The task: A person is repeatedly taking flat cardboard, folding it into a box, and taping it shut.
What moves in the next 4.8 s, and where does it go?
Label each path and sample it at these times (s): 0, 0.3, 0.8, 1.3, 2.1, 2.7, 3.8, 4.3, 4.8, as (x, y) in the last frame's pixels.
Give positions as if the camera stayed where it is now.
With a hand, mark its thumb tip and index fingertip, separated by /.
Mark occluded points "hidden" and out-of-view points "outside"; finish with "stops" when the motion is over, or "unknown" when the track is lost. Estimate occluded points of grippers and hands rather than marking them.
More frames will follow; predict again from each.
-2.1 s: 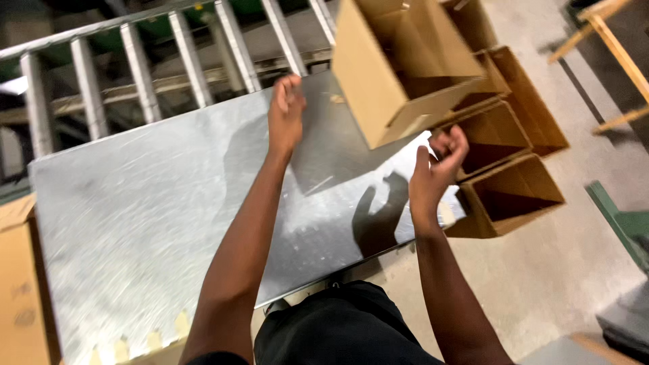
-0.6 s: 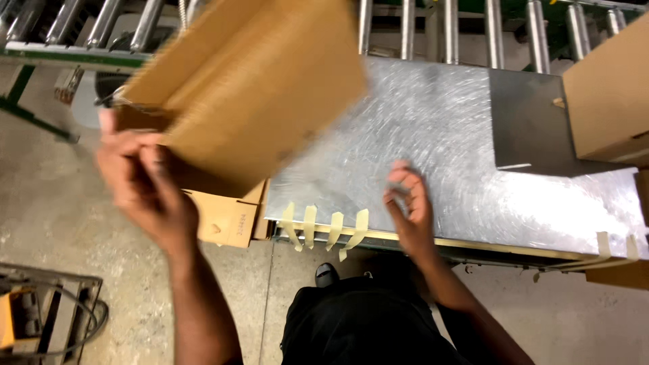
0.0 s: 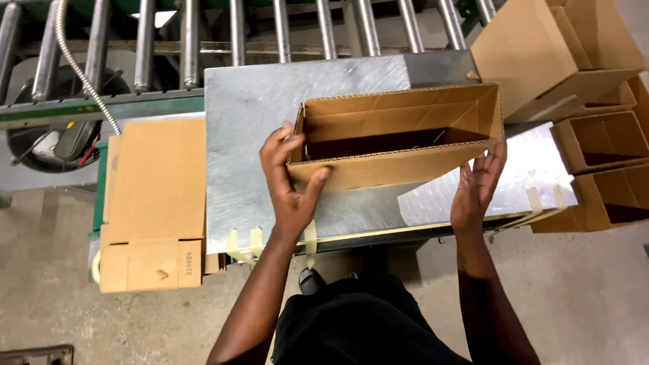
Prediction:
long narrow cardboard box: (398, 140) (402, 143) (392, 143) (394, 142) (403, 140) (396, 150) (388, 150) (390, 147) (403, 145)
strip of masking tape: (559, 200) (559, 200) (559, 200) (559, 200) (558, 212) (486, 136) (389, 129) (386, 130) (404, 136)
left hand: (327, 167)/(300, 138) (327, 178)/(338, 145) (319, 144)/(303, 101) (330, 141)/(328, 127) (334, 142)/(336, 131) (336, 143)/(337, 131) (296, 125)/(297, 143) (301, 134)/(300, 152) (350, 147)/(341, 116)
right hand: (466, 171)/(502, 136) (507, 175)/(494, 140) (462, 130)/(489, 88) (481, 150)/(480, 122) (570, 220)/(561, 217) (477, 133)/(457, 128) (344, 135)/(361, 137) (345, 139)/(363, 140) (343, 141)/(364, 141)

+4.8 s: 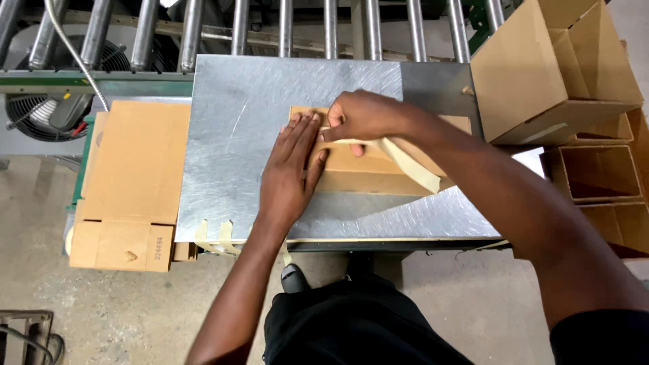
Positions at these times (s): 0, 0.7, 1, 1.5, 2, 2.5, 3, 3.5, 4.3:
long narrow cardboard box: (377, 154) (375, 149) (374, 149) (377, 148) (373, 152) (368, 148) (366, 149) (380, 145) (437, 134)
strip of masking tape: (383, 145) (387, 133) (386, 137) (386, 137) (373, 139) (362, 135) (362, 138) (376, 146) hidden
left hand: (324, 150)/(318, 117) (319, 151)/(329, 121) (321, 154)/(332, 125) (350, 173)/(347, 132) (355, 179)/(329, 128) (298, 148)/(294, 113) (296, 151)/(293, 113) (284, 156)/(280, 114) (377, 101)/(382, 78)
right hand: (320, 143)/(343, 145) (427, 135)/(437, 146) (435, 145)/(455, 151) (460, 133)/(470, 126) (406, 149)/(409, 118) (432, 132)/(450, 109) (433, 135)/(450, 109) (473, 141)/(471, 134) (426, 215)/(469, 209)

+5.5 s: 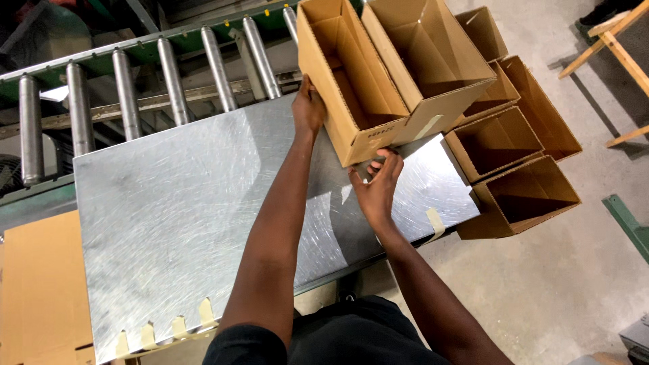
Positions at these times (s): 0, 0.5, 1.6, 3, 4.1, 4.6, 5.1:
long narrow cardboard box: (350, 81) (345, 115) stops
long narrow cardboard box: (43, 294) (43, 294) (61, 305) (214, 232) (201, 244) (207, 248) (196, 258)
left hand: (311, 85)/(307, 74) (252, 215)/(253, 198) (40, 327)/(26, 332) (145, 270)/(106, 253) (112, 291)/(53, 252) (106, 290)/(129, 263) (135, 281)/(135, 262)
right hand: (351, 171)/(380, 153) (310, 226)/(318, 211) (221, 299)/(220, 277) (306, 226)/(332, 190) (275, 218)/(302, 161) (282, 207)/(280, 193) (237, 332)/(239, 328)

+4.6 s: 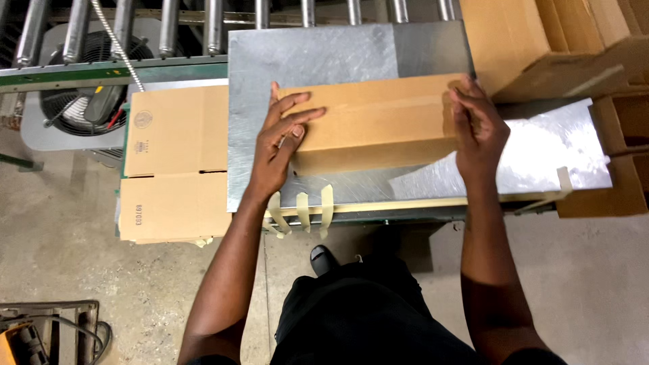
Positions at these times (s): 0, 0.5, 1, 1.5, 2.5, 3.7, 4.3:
strip of masking tape: (327, 208) (327, 208) (378, 214) (372, 120) (366, 117) (373, 110) (377, 110)
left hand: (303, 123)/(324, 108) (314, 130)/(323, 110) (314, 130)/(312, 97) (306, 133)/(289, 97) (278, 118)/(275, 114) (313, 139)/(316, 107) (311, 139)/(316, 108)
right hand: (454, 105)/(452, 92) (348, 223)/(349, 221) (397, 185)/(389, 180) (316, 117)/(329, 124) (314, 121)/(337, 120) (431, 102)/(436, 99) (436, 98)/(447, 86)

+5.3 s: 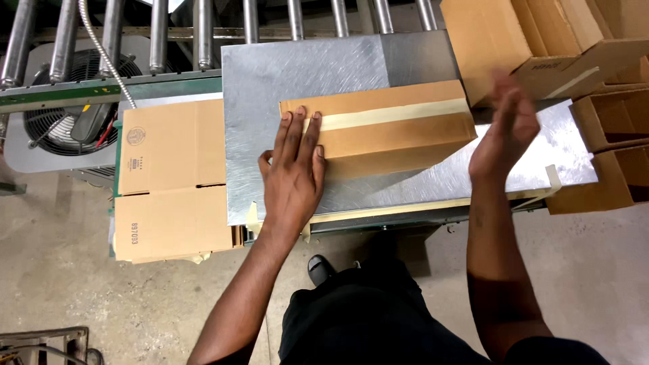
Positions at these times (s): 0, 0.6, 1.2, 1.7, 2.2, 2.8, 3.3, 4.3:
long narrow cardboard box: (377, 130) (375, 129) (377, 127) (387, 123) (396, 115) (402, 109) (394, 111) (407, 114)
left hand: (318, 149)/(318, 115) (320, 151)/(314, 117) (322, 150)/(317, 117) (313, 146)/(302, 108) (336, 148)/(331, 120) (344, 146)/(341, 114) (386, 153)/(371, 117) (310, 139)/(300, 114)
right hand: (512, 94)/(504, 74) (413, 126)/(418, 96) (424, 123)/(425, 97) (450, 119)/(457, 92) (458, 115)/(446, 129) (459, 115)/(449, 127) (457, 114)/(452, 139) (440, 190)/(485, 158)

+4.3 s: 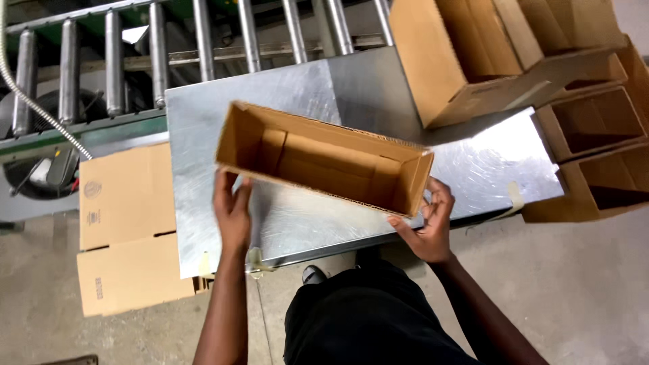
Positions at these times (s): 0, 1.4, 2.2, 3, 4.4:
long narrow cardboard box: (324, 159) (400, 57) (385, 76) stops
cardboard box with printed round seal: (132, 228) (132, 228) (133, 227) (13, 202) (297, 173)
left hand: (251, 177)/(236, 154) (351, 44)/(346, 27) (111, 258)/(87, 257) outside (245, 221)/(162, 150)
right hand: (388, 218)/(430, 182) (392, 152)/(401, 134) (332, 201)/(327, 184) (304, 212)/(304, 185) (346, 194)/(397, 108)

